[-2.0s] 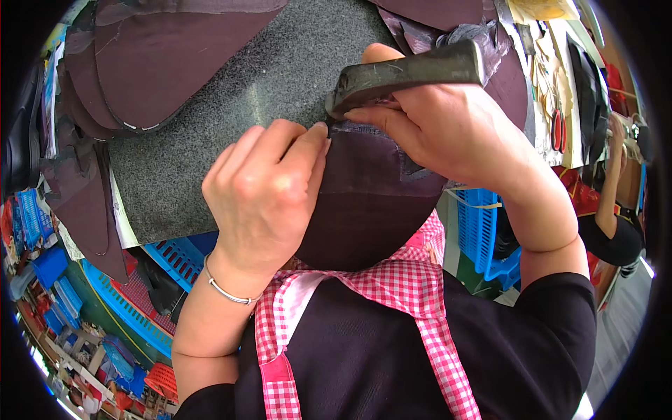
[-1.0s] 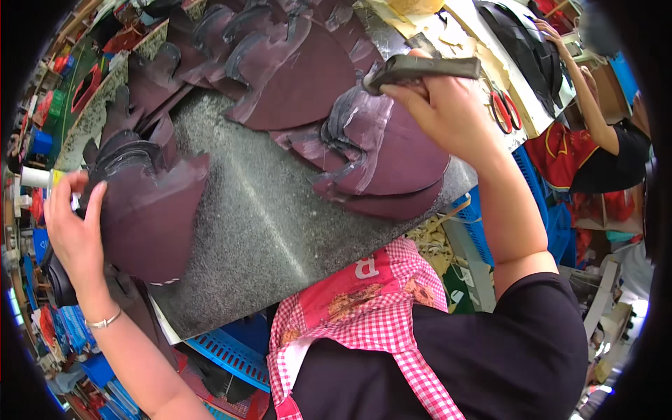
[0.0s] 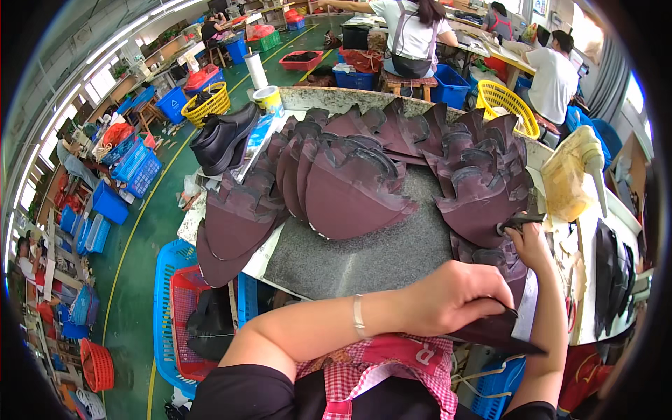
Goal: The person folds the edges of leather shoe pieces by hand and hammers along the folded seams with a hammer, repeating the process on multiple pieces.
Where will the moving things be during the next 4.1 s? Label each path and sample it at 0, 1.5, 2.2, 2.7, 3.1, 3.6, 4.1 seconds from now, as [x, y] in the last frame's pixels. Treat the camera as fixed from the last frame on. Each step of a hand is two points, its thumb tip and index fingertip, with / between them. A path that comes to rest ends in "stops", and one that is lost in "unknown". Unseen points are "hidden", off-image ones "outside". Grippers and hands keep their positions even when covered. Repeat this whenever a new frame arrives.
metal hammer: [520, 222] [455, 282] [445, 280] [435, 279] [428, 275] [420, 276] [452, 278]
maroon leather shoe piece: [494, 331] [397, 317] [394, 318] [390, 317] [391, 320] [394, 325] [389, 318]
left hand: [495, 311]/[504, 310] [395, 282]/[402, 276] [388, 287]/[397, 280] [375, 286]/[380, 280] [369, 291]/[376, 281] [369, 293]/[373, 285] [395, 275]/[402, 268]
right hand: [509, 232]/[514, 228] [423, 288]/[434, 283] [418, 287]/[429, 277] [410, 288]/[418, 281] [401, 288]/[405, 278] [397, 290]/[399, 279] [425, 289]/[435, 279]

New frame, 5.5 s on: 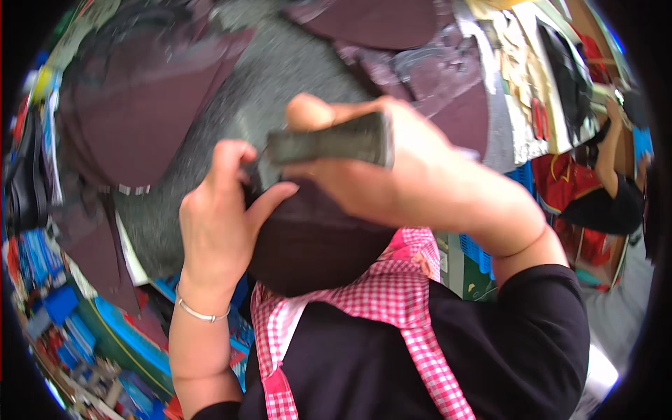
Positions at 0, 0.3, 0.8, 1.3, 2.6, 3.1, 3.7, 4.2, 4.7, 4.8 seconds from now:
metal hammer: [328, 145] [421, 102] [450, 60] [475, 56] [393, 150] [377, 171] [362, 162] [396, 127] [395, 136] [394, 145]
maroon leather shoe piece: [315, 231] [194, 192] [153, 129] stops
maroon leather shoe piece: [373, 19] [373, 19] outside [337, 263] [363, 246] [363, 247] [362, 248] [327, 241] [340, 247] [342, 250]
left hand: [282, 190]/[245, 157] [154, 140]/[126, 119] outside [319, 163]/[329, 159] [294, 184]/[297, 170] [294, 197]/[297, 184] [282, 219]/[280, 209] [274, 163]/[273, 157] [302, 178]/[308, 167] [300, 179]/[305, 166]
right hand: [316, 165]/[315, 138] [377, 120]/[381, 94] [419, 69]/[433, 83] [432, 70]/[436, 55] [353, 176]/[360, 158] [335, 188]/[341, 168] [337, 178]/[343, 172] [362, 180]/[363, 165] [355, 164]/[362, 142] [363, 169]/[364, 149]

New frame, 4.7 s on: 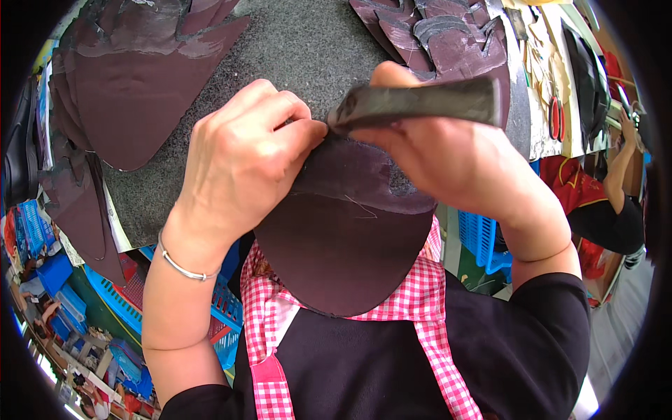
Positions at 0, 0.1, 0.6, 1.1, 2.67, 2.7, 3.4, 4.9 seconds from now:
metal hammer: [415, 104] [410, 115] [404, 105] [396, 97] [471, 4] [470, 3] [413, 136] [382, 107]
maroon leather shoe piece: [341, 223] [343, 226] [353, 225] [360, 225] [134, 54] stops
maroon leather shoe piece: [467, 61] [467, 61] [467, 61] [467, 61] [425, 199] [412, 217] [330, 207] [329, 206]
left hand: [305, 144]/[313, 131] [303, 144]/[310, 129] [295, 149]/[302, 127] [308, 165]/[311, 148] [402, 130]/[427, 125] [381, 159]/[405, 159] [303, 119]/[307, 107] [277, 158]/[279, 147]
right hand: [367, 130]/[377, 106] [373, 138]/[377, 117] [354, 133]/[369, 111] [345, 137]/[367, 118] [462, 11]/[468, 14] [467, 13]/[468, 13] [364, 149]/[366, 136] [331, 134]/[335, 117]

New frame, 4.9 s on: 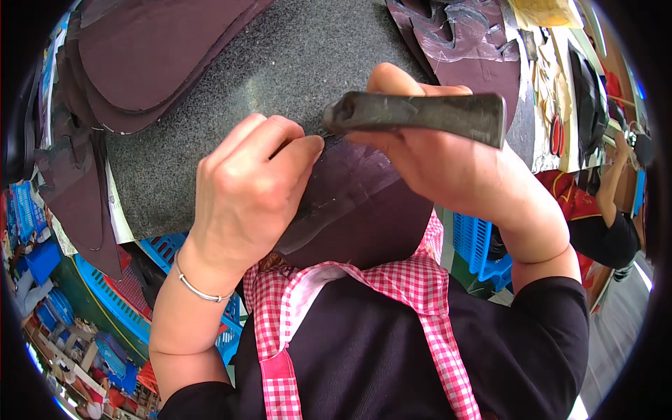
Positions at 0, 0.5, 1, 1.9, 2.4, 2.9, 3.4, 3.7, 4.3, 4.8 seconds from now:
metal hammer: [415, 113] [394, 130] [460, 96] [436, 115] [435, 109] [435, 83] [448, 111] [506, 43] [490, 35] [458, 151]
maroon leather shoe piece: [352, 205] [356, 211] [344, 194] [366, 205] [370, 204] [365, 198] [269, 161] [169, 38] stops
maroon leather shoe piece: outside outside outside outside outside outside outside outside [422, 101] [364, 220]
left hand: [303, 153]/[308, 142] [292, 167]/[298, 155] [323, 105]/[326, 99] [338, 135]/[345, 115] [338, 137]/[345, 122] [335, 142]/[319, 116] [237, 138]/[163, 132] unknown
right hand: [363, 134]/[368, 118] [349, 149]/[360, 138] [411, 125]/[414, 98] [390, 130]/[404, 118] [388, 130]/[394, 110] [380, 116]/[394, 108] [420, 113]/[432, 97] [478, 39]/[489, 37] [471, 36]/[477, 33] [418, 163]/[431, 150]

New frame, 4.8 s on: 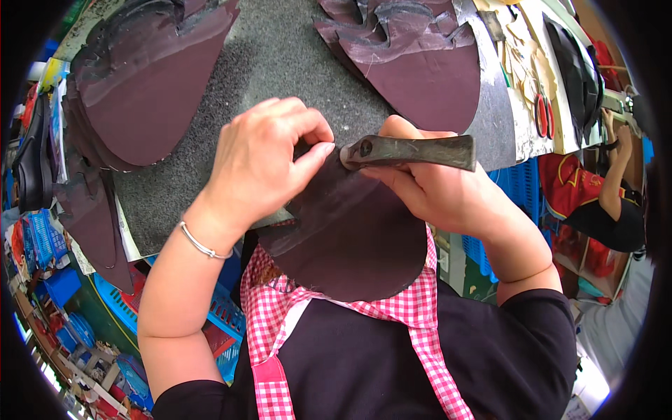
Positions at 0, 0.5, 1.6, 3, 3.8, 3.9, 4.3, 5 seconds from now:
metal hammer: [410, 151] [416, 133] [382, 139] [409, 116] [395, 117] [395, 116] [382, 112] [454, 58]
maroon leather shoe piece: [346, 231] [352, 235] [360, 238] [330, 227] [345, 237] [345, 238] [348, 236] [152, 128]
left hand: [321, 146]/[317, 137] [315, 161]/[322, 148] [295, 180]/[294, 166] [318, 153]/[318, 141] [303, 158]/[308, 142] [308, 161]/[311, 145] [307, 175]/[305, 152] [94, 83]/[64, 107]
right hand: [370, 170]/[381, 156] [364, 159]/[386, 149] [342, 161]/[349, 149] [372, 145]/[382, 126] [355, 145]/[365, 126] [355, 142]/[364, 122] [346, 140]/[366, 126] [418, 62]/[429, 56]

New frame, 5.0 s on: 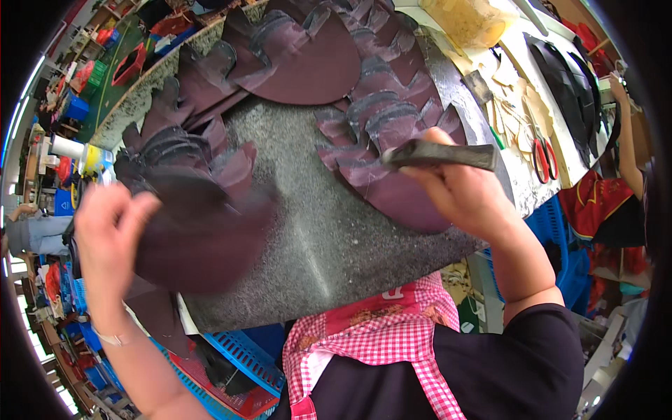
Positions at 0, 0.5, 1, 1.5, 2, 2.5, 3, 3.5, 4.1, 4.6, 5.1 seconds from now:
metal hammer: [439, 155] [434, 146] [442, 129] [425, 251] [418, 256] [410, 249] [401, 241] [384, 242] [369, 228] [417, 236] [398, 230]
maroon leather shoe piece: [200, 231] [161, 191] stops
maroon leather shoe piece: [302, 61] [300, 55] [370, 349] [372, 312] [376, 317] [377, 318] [379, 317] [385, 318] [386, 315] [360, 312] [366, 319]
left hand: [146, 203]/[122, 219] [273, 10]/[270, 5] [327, 273]/[345, 270] [349, 254]/[349, 247] [341, 259]/[346, 249] [334, 263]/[341, 254] [326, 274]/[327, 264] [317, 285]/[317, 275] [314, 281]/[315, 275] [328, 254]/[333, 244] [325, 261]/[324, 250]
right hand: [408, 169]/[418, 159] [406, 153]/[422, 144] [415, 151]/[422, 139] [393, 273]/[403, 259] [383, 273]/[399, 258] [376, 268]/[384, 254] [370, 263]/[375, 253] [364, 262]/[364, 254] [352, 263]/[348, 250] [387, 258]/[394, 245] [367, 255]/[378, 242]

